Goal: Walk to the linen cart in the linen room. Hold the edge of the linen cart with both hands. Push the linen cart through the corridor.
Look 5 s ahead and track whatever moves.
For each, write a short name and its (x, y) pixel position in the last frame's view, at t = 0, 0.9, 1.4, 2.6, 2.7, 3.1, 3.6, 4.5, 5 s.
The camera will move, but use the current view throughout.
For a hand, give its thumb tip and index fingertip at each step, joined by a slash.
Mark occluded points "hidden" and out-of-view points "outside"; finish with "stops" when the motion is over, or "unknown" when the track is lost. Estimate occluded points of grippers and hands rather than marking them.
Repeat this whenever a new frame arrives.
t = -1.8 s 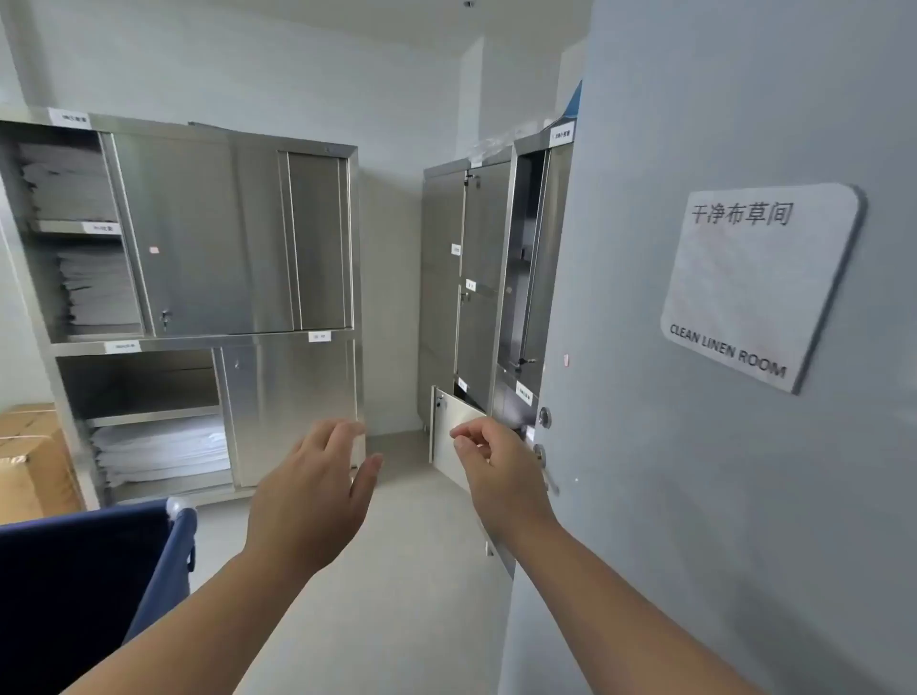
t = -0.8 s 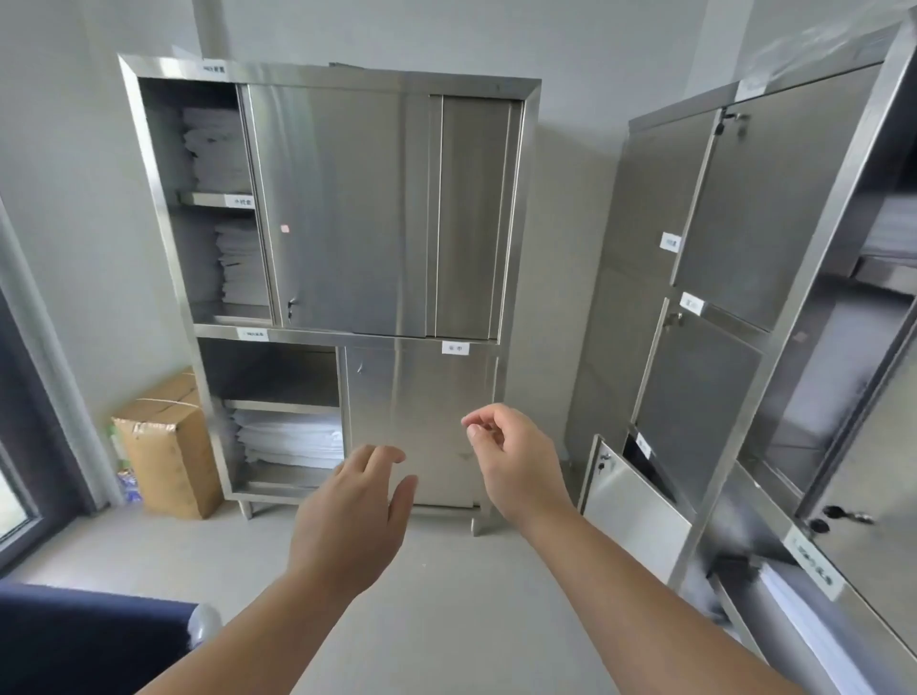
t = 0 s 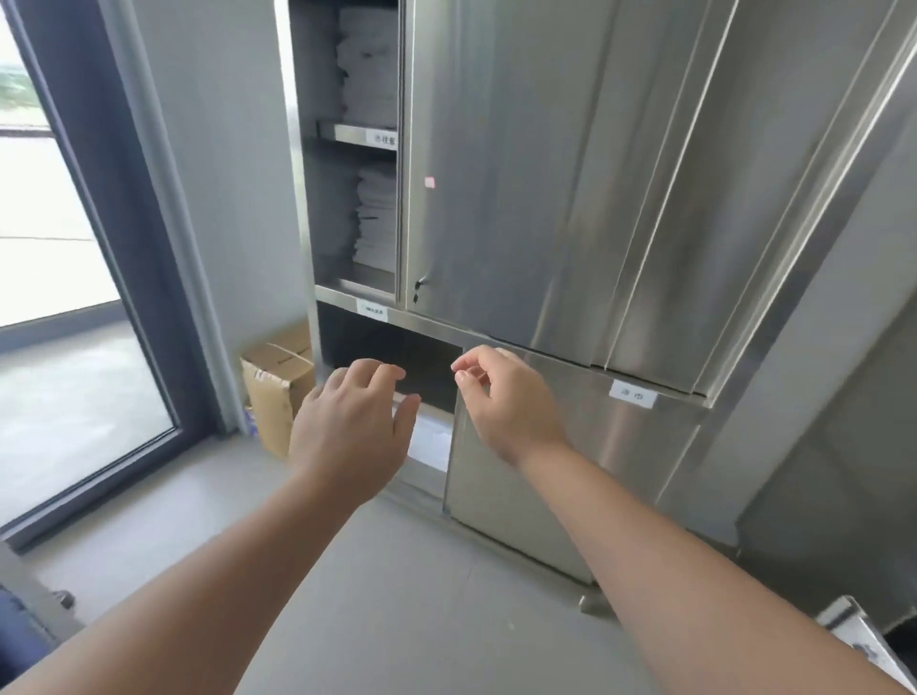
left hand: (409, 391)/(400, 373) (120, 401)/(85, 406) outside (55, 605)/(17, 659) (50, 619)/(18, 671) (63, 671)/outside (95, 675)/outside (209, 499)/(231, 521) (226, 484)/(250, 507)
right hand: (466, 374)/(455, 375) (168, 349)/(161, 360) outside (19, 566)/outside (15, 577)/outside (43, 622)/outside (67, 641)/(26, 660) (177, 502)/(156, 509) (196, 489)/(175, 495)

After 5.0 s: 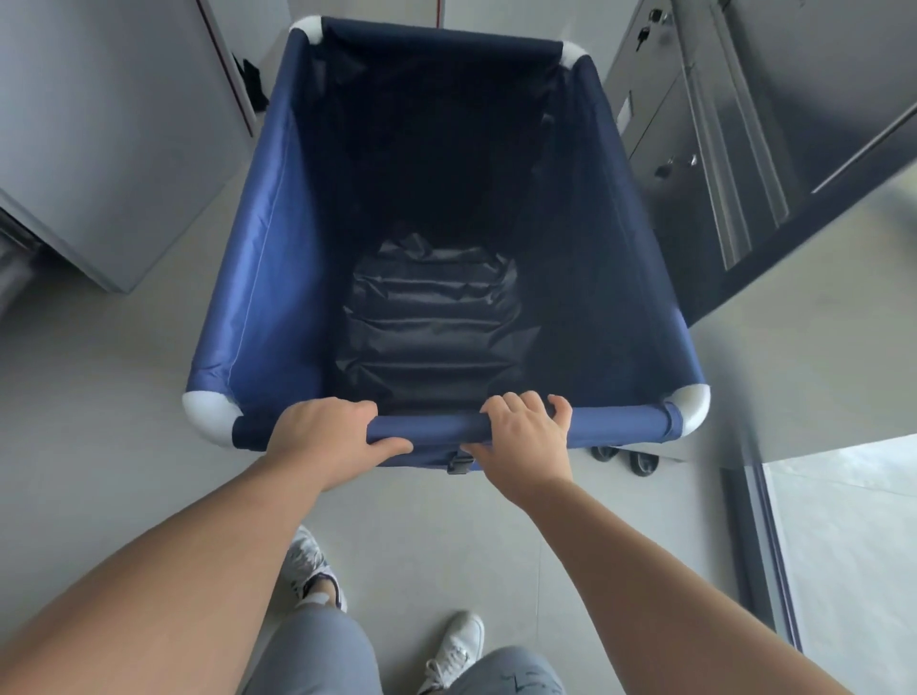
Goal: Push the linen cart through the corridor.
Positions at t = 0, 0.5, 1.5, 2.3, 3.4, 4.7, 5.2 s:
left hand: (408, 437)/(359, 432) (362, 409)/(309, 412) (375, 280)/(329, 288) (416, 263)/(372, 276) (326, 153)/(289, 166) (233, 6)/(214, 15) outside
right hand: (468, 437)/(486, 419) (422, 399)/(440, 380) (425, 279)/(443, 263) (454, 255)/(466, 240) (370, 165)/(387, 153) (276, 25)/(292, 15) outside

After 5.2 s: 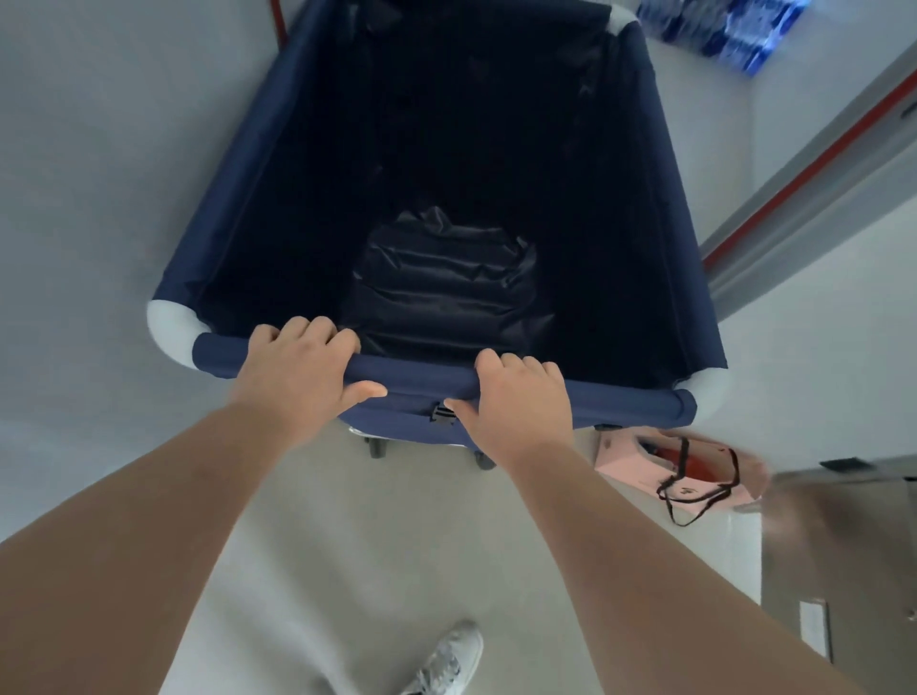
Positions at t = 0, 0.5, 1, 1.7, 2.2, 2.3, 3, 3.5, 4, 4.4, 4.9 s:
left hand: (381, 383)/(341, 357) (401, 273)/(367, 265) (419, 185)/(376, 225) (385, 179)/(358, 212) (394, 165)/(371, 194) (396, 155)/(375, 184) (472, 97)/(460, 93) (488, 50)/(482, 43) (515, 43)/(500, 51) (550, 49)/(544, 54) (590, 43)/(580, 38)
right hand: (451, 395)/(488, 387) (462, 293)/(492, 270) (516, 246)/(544, 249) (499, 275)/(529, 287) (510, 248)/(536, 257) (513, 242)/(538, 249) (526, 120)/(566, 129) (535, 68)/(566, 86) (558, 58)/(590, 80) (588, 73)/(619, 103) (626, 58)/(661, 69)

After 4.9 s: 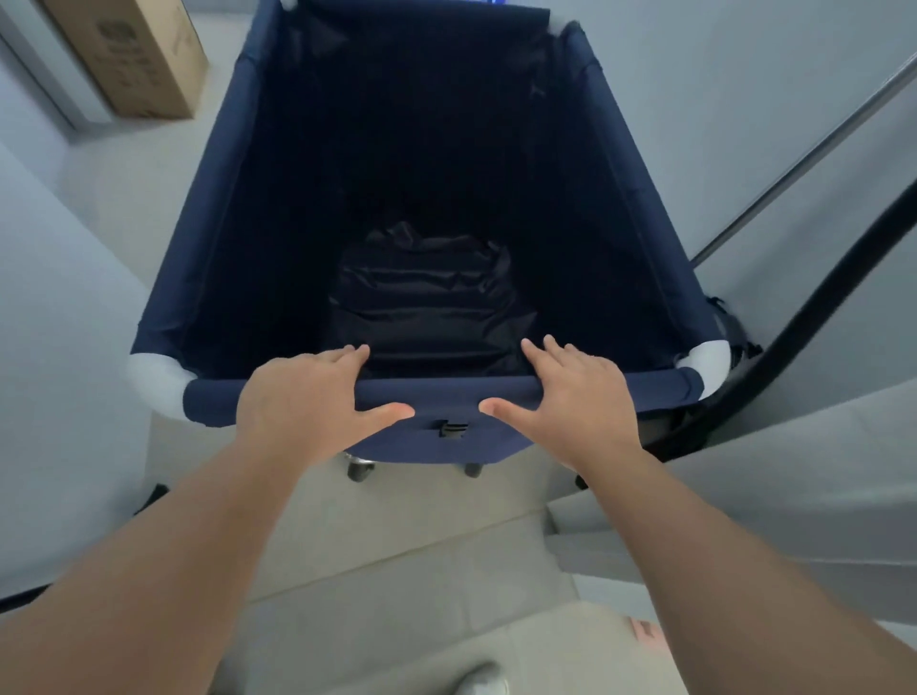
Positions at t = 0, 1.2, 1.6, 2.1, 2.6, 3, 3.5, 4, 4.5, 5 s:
left hand: (407, 403)/(368, 340) (392, 178)/(362, 187) (398, 163)/(358, 170) (463, 156)/(414, 158) (497, 116)/(462, 131) (519, 88)/(484, 105) (522, 61)/(487, 77) (542, 41)/(507, 57) (563, 37)/(527, 47) (582, 39)/(546, 47)
right hand: (483, 400)/(525, 337) (450, 188)/(488, 188) (453, 170)/(501, 193) (515, 169)/(557, 187) (544, 126)/(572, 140) (561, 98)/(586, 106) (564, 68)/(589, 89) (579, 50)/(601, 69) (599, 37)/(628, 50) (618, 43)/(647, 52)

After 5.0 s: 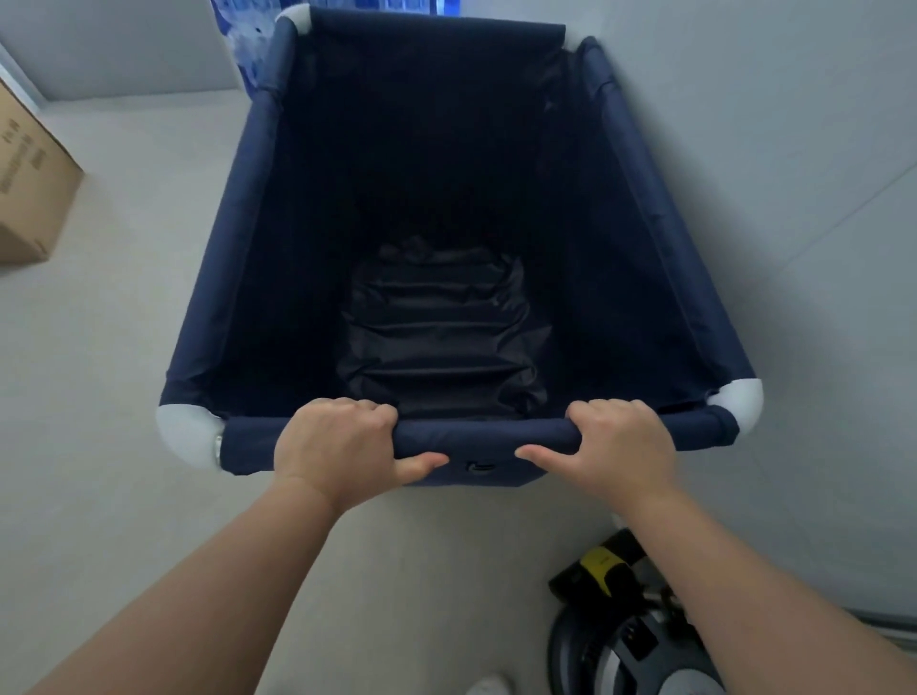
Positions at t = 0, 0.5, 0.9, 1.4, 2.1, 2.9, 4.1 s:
left hand: (442, 453)/(376, 447) (517, 396)/(453, 401) (544, 345)/(485, 354) (545, 313)/(498, 328) (479, 268)/(481, 282) (461, 264)/(457, 274) (463, 253)/(459, 270)
right hand: (523, 446)/(587, 446) (557, 349)/(589, 376) (570, 302)/(588, 337) (574, 286)/(590, 308) (559, 260)/(574, 284) (543, 250)/(555, 275) (544, 239)/(559, 268)

